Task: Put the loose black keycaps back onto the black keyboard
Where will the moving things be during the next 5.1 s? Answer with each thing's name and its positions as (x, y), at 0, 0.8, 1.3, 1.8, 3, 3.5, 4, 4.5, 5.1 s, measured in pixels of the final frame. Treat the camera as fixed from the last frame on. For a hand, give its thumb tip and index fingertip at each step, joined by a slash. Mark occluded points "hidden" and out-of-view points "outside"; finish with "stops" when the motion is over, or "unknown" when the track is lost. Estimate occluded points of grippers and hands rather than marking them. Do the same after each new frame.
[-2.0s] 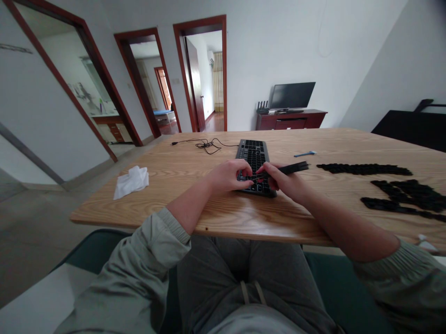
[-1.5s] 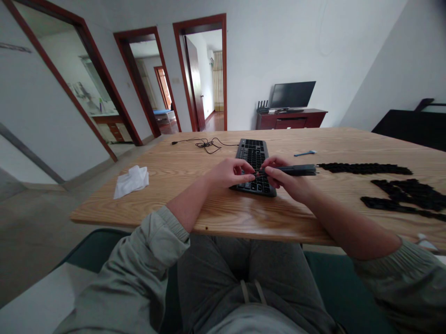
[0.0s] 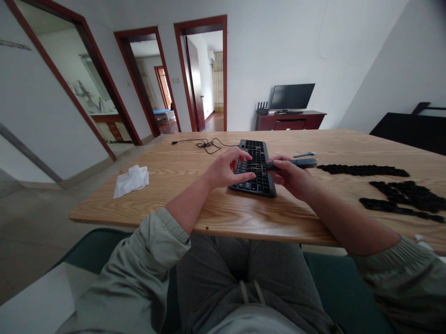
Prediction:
dark keycap puller tool: (291, 164) (291, 164) (291, 163) (289, 163) (257, 155) (266, 156) (270, 158) (268, 158) (268, 163)
left hand: (254, 177)/(249, 162) (251, 175)/(247, 173) (251, 175)/(246, 170) (251, 172)/(245, 171) (243, 179)/(245, 179) (242, 182)/(245, 181) (240, 182)/(245, 181) (241, 182)/(247, 180) (244, 185)/(246, 182)
right hand: (273, 163)/(274, 165) (272, 162)/(273, 165) (272, 162)/(275, 166) (279, 153)/(266, 161) (246, 171)/(254, 173) (250, 167)/(256, 180) (252, 167)/(256, 181) (252, 167)/(256, 178) (247, 176)/(253, 184)

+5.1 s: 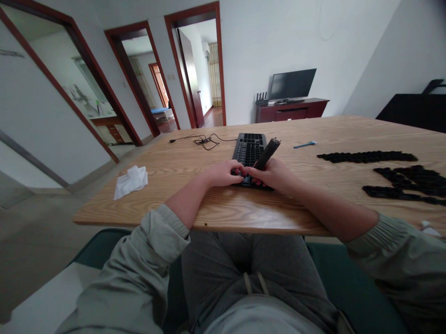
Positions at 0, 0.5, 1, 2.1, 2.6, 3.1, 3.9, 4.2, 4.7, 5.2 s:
dark keycap puller tool: (266, 156) (275, 164) (281, 167) (262, 162) (262, 155) (266, 153) (269, 166) (269, 160) (263, 153) (269, 157)
left hand: (242, 180)/(244, 177) (247, 185)/(246, 178) (246, 185)/(247, 179) (245, 184)/(245, 174) (240, 169)/(240, 168) (238, 177)/(244, 175) (241, 179)/(245, 178) (239, 180)/(246, 179) (244, 183)/(248, 179) (255, 194)/(247, 177)
right hand: (244, 171)/(251, 178) (249, 174)/(252, 178) (251, 173)/(255, 179) (240, 175)/(247, 179) (240, 168)/(253, 179) (244, 161)/(255, 177) (243, 174)/(248, 183) (244, 169)/(253, 180) (243, 168)/(252, 177) (246, 175)/(247, 176)

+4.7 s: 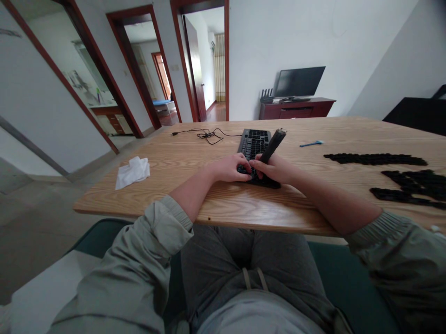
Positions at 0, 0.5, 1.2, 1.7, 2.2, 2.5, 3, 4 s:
dark keycap puller tool: (271, 148) (277, 153) (283, 156) (276, 150) (265, 145) (265, 143) (260, 147) (259, 145)
left hand: (249, 179)/(253, 174) (260, 190)/(251, 173) (258, 190)/(251, 174) (258, 189)/(250, 174) (258, 189)/(249, 174) (258, 189)/(249, 174) (258, 190)/(250, 174) (257, 167)/(254, 165)
right hand: (250, 164)/(258, 173) (252, 170)/(253, 172) (258, 169)/(256, 173) (254, 170)/(252, 172) (255, 173)/(264, 176) (255, 173)/(263, 175) (254, 176)/(261, 178) (258, 161)/(260, 165)

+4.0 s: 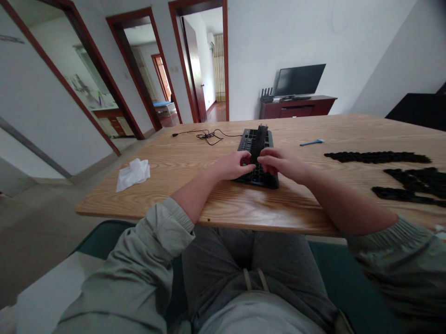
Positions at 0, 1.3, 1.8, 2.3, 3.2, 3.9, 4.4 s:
dark keycap puller tool: (258, 146) (255, 151) (254, 157) (256, 151) (258, 148) (255, 150) (261, 147)
left hand: (256, 168)/(253, 165) (248, 173)/(252, 169) unknown
right hand: (256, 161)/(259, 166) (260, 166)/(255, 166) (261, 168)/(254, 161) (250, 161)/(248, 162) (243, 159)/(244, 161) (239, 151)/(243, 166) (243, 148)/(247, 165)

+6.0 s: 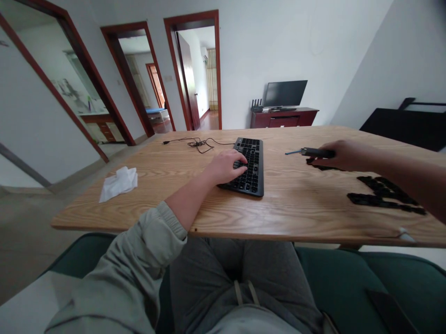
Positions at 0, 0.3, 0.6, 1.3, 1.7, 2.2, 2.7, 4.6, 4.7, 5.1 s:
dark keycap puller tool: (317, 153) (324, 159) (315, 162) (303, 161) (261, 168) (261, 166) (246, 171) (239, 156) stops
left hand: (245, 169)/(246, 165) (224, 159)/(224, 158) (228, 164)/(228, 164) (226, 166)/(222, 161) (222, 171)/(229, 163) (225, 176)/(234, 168) (243, 175)/(242, 162) (229, 153)/(227, 161) stops
right hand: (306, 166)/(313, 164) (318, 172)/(323, 170) (312, 170)/(319, 168) (302, 169)/(304, 170) (255, 174)/(261, 180) (257, 172)/(260, 179) (251, 179)/(247, 174) (365, 175)/(367, 177) unknown

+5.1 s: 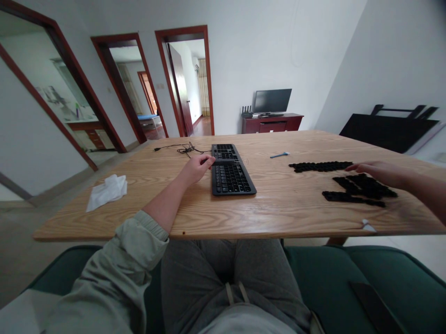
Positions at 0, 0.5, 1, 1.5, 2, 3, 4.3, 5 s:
dark keycap puller tool: (225, 161) (226, 162) (226, 162) (226, 161) (226, 161) (244, 157) (246, 169) (246, 173)
left hand: (216, 159)/(214, 167) (215, 159)/(213, 167) (216, 160)/(214, 167) (216, 160)/(214, 167) (215, 158)/(214, 163) (220, 164)/(220, 166) (217, 168)/(216, 172) (223, 187)/(223, 181)

